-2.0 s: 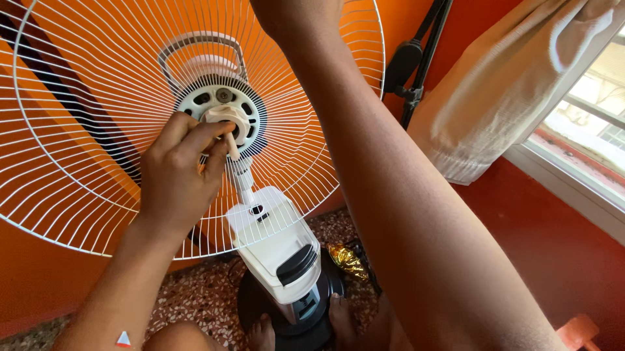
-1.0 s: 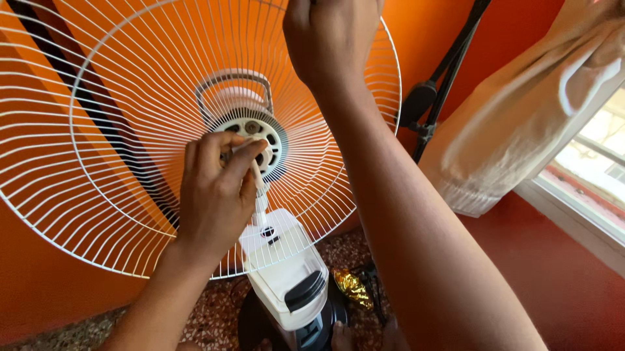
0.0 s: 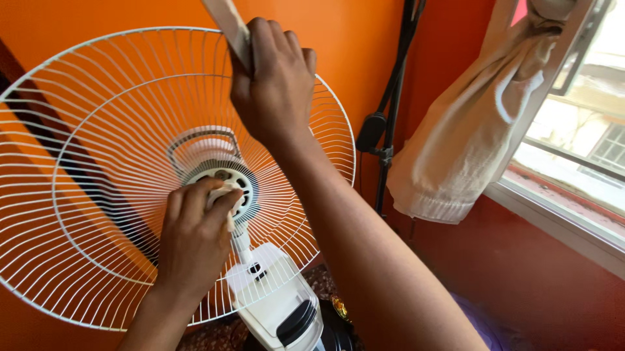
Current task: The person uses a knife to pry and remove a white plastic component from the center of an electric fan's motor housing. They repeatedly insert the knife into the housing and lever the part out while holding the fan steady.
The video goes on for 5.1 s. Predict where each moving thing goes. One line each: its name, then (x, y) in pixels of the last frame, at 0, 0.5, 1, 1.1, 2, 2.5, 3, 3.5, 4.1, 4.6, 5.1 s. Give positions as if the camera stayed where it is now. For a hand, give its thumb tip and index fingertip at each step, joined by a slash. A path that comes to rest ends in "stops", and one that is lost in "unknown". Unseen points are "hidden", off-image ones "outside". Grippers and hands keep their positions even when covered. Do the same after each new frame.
kitchen knife with black handle: (239, 44) (236, 44) (239, 43) (241, 42) (255, 90) (258, 191) (242, 210) (245, 219) (243, 221) (248, 221) (244, 231)
white plastic fan lock nut: (224, 196) (228, 199) (231, 196) (228, 196) (215, 194) (214, 191) (206, 205) stops
left hand: (229, 219)/(233, 191) (234, 223)/(213, 194) (242, 213)/(239, 195) (235, 223)/(232, 197) (224, 214)/(215, 199) (219, 214)/(213, 198) (197, 194)/(195, 176) outside/(138, 31) outside/(135, 80) outside/(128, 69) outside/(127, 71)
right hand: (237, 52)/(250, 43) (237, 58)/(250, 36) (238, 58)/(250, 40) (239, 56)/(251, 37) (264, 107)/(263, 63) (234, 191)/(240, 213) (225, 209)/(236, 228) (224, 213)/(226, 235) (223, 212)/(227, 235) (228, 220)/(228, 242) (225, 213)/(219, 239)

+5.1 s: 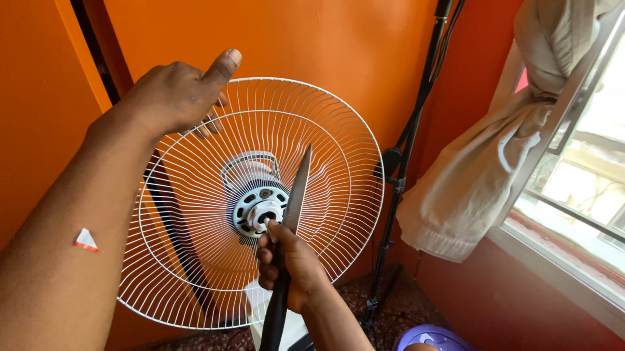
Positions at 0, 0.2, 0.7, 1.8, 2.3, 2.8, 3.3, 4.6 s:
left hand: (234, 58)/(215, 103) (232, 54)/(213, 100) (231, 56)/(211, 102) (228, 55)/(209, 97) (228, 58)/(207, 97) (222, 58)/(211, 58) (219, 58)/(210, 66) (217, 63)/(205, 61)
right hand: (272, 223)/(267, 243) (277, 228)/(261, 243) (268, 234)/(272, 248) (267, 234)/(277, 258) (266, 236)/(280, 259) (270, 232)/(277, 262) (264, 236)/(280, 254) (268, 236)/(280, 259)

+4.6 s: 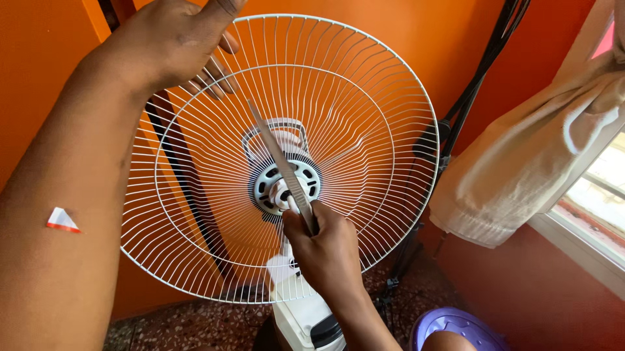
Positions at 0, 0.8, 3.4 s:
kitchen knife with black handle: (309, 219) (320, 212) (328, 214)
left hand: outside/(219, 0) outside/(215, 19) unknown
right hand: (287, 216)/(299, 241) (285, 212)/(295, 237) (301, 204)/(292, 229)

